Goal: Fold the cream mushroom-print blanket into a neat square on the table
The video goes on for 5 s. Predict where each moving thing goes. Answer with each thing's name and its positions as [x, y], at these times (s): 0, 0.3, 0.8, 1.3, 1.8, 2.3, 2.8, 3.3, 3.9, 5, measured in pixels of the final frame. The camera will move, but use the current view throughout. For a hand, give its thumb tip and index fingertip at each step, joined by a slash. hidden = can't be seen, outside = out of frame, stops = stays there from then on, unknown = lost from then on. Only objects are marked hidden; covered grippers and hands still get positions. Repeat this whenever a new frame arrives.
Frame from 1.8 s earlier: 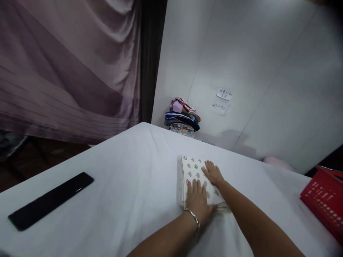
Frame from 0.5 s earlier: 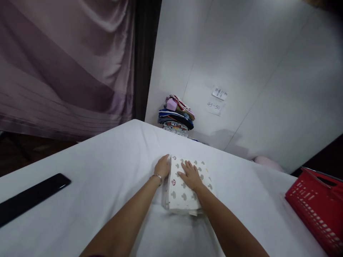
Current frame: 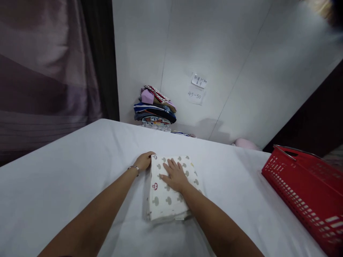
cream mushroom-print blanket: [173, 186] [173, 185] [171, 184] [171, 184] [175, 184] [175, 183] [175, 183] [175, 182] [174, 184] [176, 195]
left hand: [153, 158]/[157, 156] [152, 157]/[155, 153] [168, 173]/[165, 163] [169, 174]/[165, 163] [180, 190]/[177, 176] [180, 190]/[176, 175] [199, 188]/[196, 173] [200, 191]/[198, 178] [200, 208]/[198, 191] [153, 208]/[148, 202]

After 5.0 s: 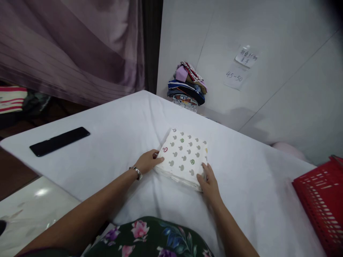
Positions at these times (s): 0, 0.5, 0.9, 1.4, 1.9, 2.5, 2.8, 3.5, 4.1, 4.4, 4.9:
cream mushroom-print blanket: [183, 157] [185, 154] [182, 158] [182, 159] [182, 157] [182, 155] [171, 155] stops
left hand: [164, 157]/[162, 153] [172, 162]/[174, 151] [171, 163]/[173, 152] [183, 145]/[181, 135] [182, 145]/[179, 136] [169, 151]/[165, 147] [160, 141]/[155, 136] [177, 179]/[180, 167] [174, 189]/[181, 172] [174, 187]/[180, 174] [171, 186]/[178, 176]
right hand: [199, 174]/[203, 163] [185, 188]/[186, 170] [188, 147]/[193, 138] [192, 146]/[197, 140] [188, 156]/[193, 147] [199, 171]/[206, 162] [182, 187]/[193, 169] [205, 171]/[207, 160] [202, 155]/[202, 147] stops

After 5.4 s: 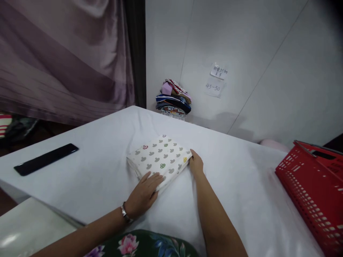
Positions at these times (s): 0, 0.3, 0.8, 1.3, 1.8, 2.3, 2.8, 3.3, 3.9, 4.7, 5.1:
left hand: [154, 190]/[164, 180] [152, 191]/[161, 180] [152, 193]/[161, 185] [157, 186]/[160, 176] [137, 175]/[145, 170] [133, 169]/[142, 166] [133, 168]/[140, 166] [148, 179]/[155, 177] [142, 178]/[151, 178] [144, 176]/[150, 180] [143, 178]/[148, 180]

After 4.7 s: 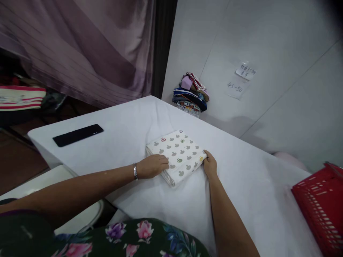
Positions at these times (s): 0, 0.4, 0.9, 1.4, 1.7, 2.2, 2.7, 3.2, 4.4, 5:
cream mushroom-print blanket: [176, 156] [174, 156] [175, 157] [175, 158] [176, 159] [175, 160] [175, 161] [190, 163] [186, 161] [186, 161]
left hand: [162, 168]/[166, 172] [160, 169]/[165, 172] [162, 171]/[168, 173] [171, 152]/[173, 144] [169, 153]/[169, 144] [169, 153]/[170, 144] [161, 144]/[159, 142] [180, 141]/[179, 137] [170, 159]/[164, 163] [169, 154]/[165, 158]
right hand: [205, 160]/[203, 151] [205, 159]/[203, 151] [207, 159]/[204, 151] [181, 155]/[181, 146] [173, 162]/[176, 151] [174, 139]/[179, 133] [183, 138]/[188, 140] [206, 150]/[210, 158] [200, 175]/[202, 167] [202, 177]/[203, 168]

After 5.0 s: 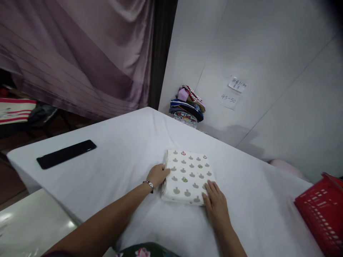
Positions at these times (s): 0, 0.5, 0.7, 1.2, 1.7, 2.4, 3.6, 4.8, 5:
left hand: [169, 170]/[164, 174] [169, 170]/[164, 173] [169, 170]/[164, 174] [170, 170]/[165, 174] [170, 162]/[167, 168] [169, 160]/[167, 164] [170, 154]/[167, 158] stops
right hand: [204, 195]/[205, 184] [205, 192]/[206, 182] [205, 189]/[205, 181] [195, 170]/[197, 163] [195, 170]/[197, 163] unknown

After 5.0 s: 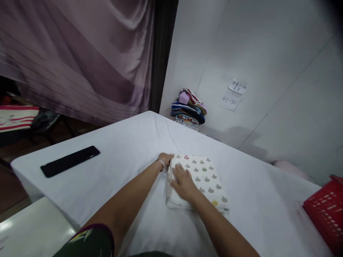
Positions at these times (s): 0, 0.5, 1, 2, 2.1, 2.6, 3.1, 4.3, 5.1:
left hand: [174, 155]/[171, 161] [174, 156]/[171, 161] [175, 155]/[172, 159] [175, 186]/[170, 190] [174, 187]/[169, 191] [178, 184]/[169, 190] [175, 183]/[167, 188] [193, 185]/[188, 171] [193, 173]/[188, 161]
right hand: [170, 180]/[173, 168] [173, 205]/[172, 188] [173, 202]/[170, 193] [173, 207]/[169, 194] [177, 207]/[173, 195] [222, 187]/[221, 184] [221, 193]/[220, 189] [228, 214]/[223, 193] [194, 164]/[199, 157]

